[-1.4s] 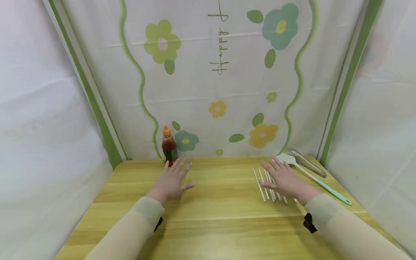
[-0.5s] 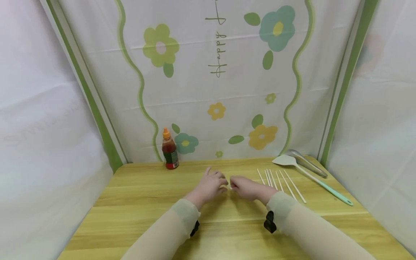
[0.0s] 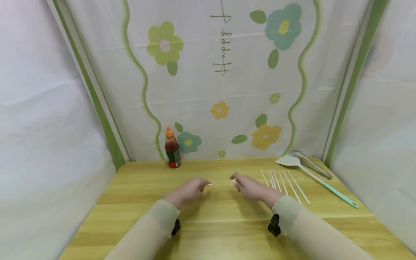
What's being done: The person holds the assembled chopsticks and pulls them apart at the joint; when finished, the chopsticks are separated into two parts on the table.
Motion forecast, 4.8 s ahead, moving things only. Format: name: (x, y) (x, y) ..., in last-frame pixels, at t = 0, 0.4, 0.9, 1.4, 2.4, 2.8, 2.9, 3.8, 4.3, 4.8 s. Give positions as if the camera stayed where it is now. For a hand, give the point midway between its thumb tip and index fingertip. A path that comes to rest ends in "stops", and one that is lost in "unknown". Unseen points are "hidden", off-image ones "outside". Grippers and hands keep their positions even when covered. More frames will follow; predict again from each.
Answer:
white chopstick handle half: (238, 183) (233, 191) (233, 194) stops
white chopstick tip half: (205, 185) (207, 192) (208, 193) (208, 195) stops
white chopstick handle half: (270, 188) (270, 188) (270, 188) (272, 193) (230, 184) (239, 172) (239, 172) (231, 189) stops
white chopstick tip half: (264, 176) (264, 176) (264, 176) (264, 176) (218, 185) (200, 175) (199, 175) (207, 190) stops
left hand: (208, 189) (208, 195) (208, 197) (206, 198) (222, 191) unknown
right hand: (231, 186) (227, 195) (227, 196) (266, 177) (223, 189) (233, 176) (234, 175) (228, 191) (253, 173) (275, 183)

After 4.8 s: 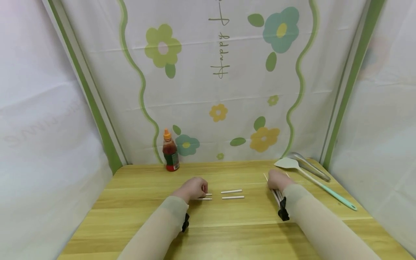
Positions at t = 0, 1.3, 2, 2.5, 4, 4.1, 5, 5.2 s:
white chopstick handle half: (276, 196) (227, 188) (227, 190) (241, 185) (237, 204) stops
white chopstick tip half: (266, 178) (214, 189) (212, 191) (198, 186) (204, 205) stops
white chopstick handle half: hidden (278, 189) (278, 189) hidden (283, 199) (283, 199) (231, 189) (229, 189)
white chopstick tip half: hidden (270, 179) (270, 179) (270, 179) (271, 179) (270, 179) (219, 187) (217, 188)
left hand: (205, 197) (217, 193) (214, 196) (199, 189) (201, 208) (201, 208) (221, 190) (219, 192)
right hand: (273, 185) (219, 192) (220, 196) (237, 187) (279, 189) (279, 188) (228, 190) (223, 192)

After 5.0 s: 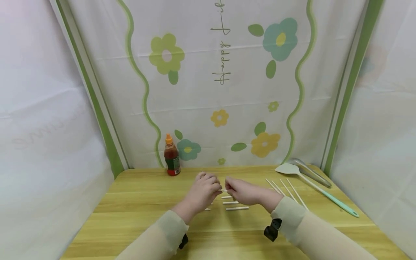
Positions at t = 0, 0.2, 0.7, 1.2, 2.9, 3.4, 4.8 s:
white chopstick handle half: (232, 192) (230, 192) (233, 192) (235, 207) (239, 215) stops
white chopstick tip half: (220, 190) (217, 191) (208, 192) (203, 209) (202, 215) stops
white chopstick handle half: hidden hidden (288, 199) (288, 199) (285, 202) (242, 193) (236, 216)
white chopstick tip half: (272, 186) (272, 186) (272, 186) (272, 186) (266, 185) (224, 186) (202, 214)
left hand: (222, 193) (220, 196) (209, 198) (199, 212) (199, 218) (217, 196) (199, 217)
right hand: (228, 193) (224, 195) (228, 196) (233, 209) (279, 195) (239, 195) (234, 220)

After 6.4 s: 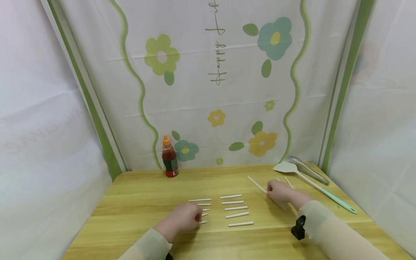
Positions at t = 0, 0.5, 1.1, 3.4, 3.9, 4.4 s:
white chopstick handle half: (276, 198) (233, 204) (227, 194) (229, 191) stops
white chopstick tip half: (257, 185) (218, 200) (213, 193) (203, 195) hidden hidden
white chopstick handle half: (298, 203) (298, 203) (298, 203) (284, 197) (235, 184) (230, 194)
white chopstick tip half: (282, 185) (282, 185) (282, 185) (265, 179) (223, 182) (217, 194)
left hand: (199, 222) (218, 203) (214, 195) (201, 196) (226, 188) (215, 198)
right hand: (269, 195) (228, 203) (221, 196) (277, 188) (230, 187) (228, 197)

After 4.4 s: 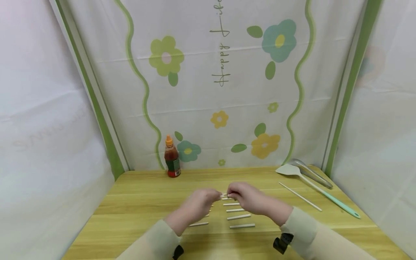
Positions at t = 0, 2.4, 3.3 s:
white chopstick handle half: (233, 196) (245, 232) (245, 232)
white chopstick tip half: (220, 195) (196, 231) (196, 231)
white chopstick handle half: (311, 204) (276, 190) hidden
white chopstick tip half: (289, 189) (257, 179) (192, 201)
left hand: (217, 199) (206, 221) (198, 208)
right hand: (230, 198) (270, 189) unknown

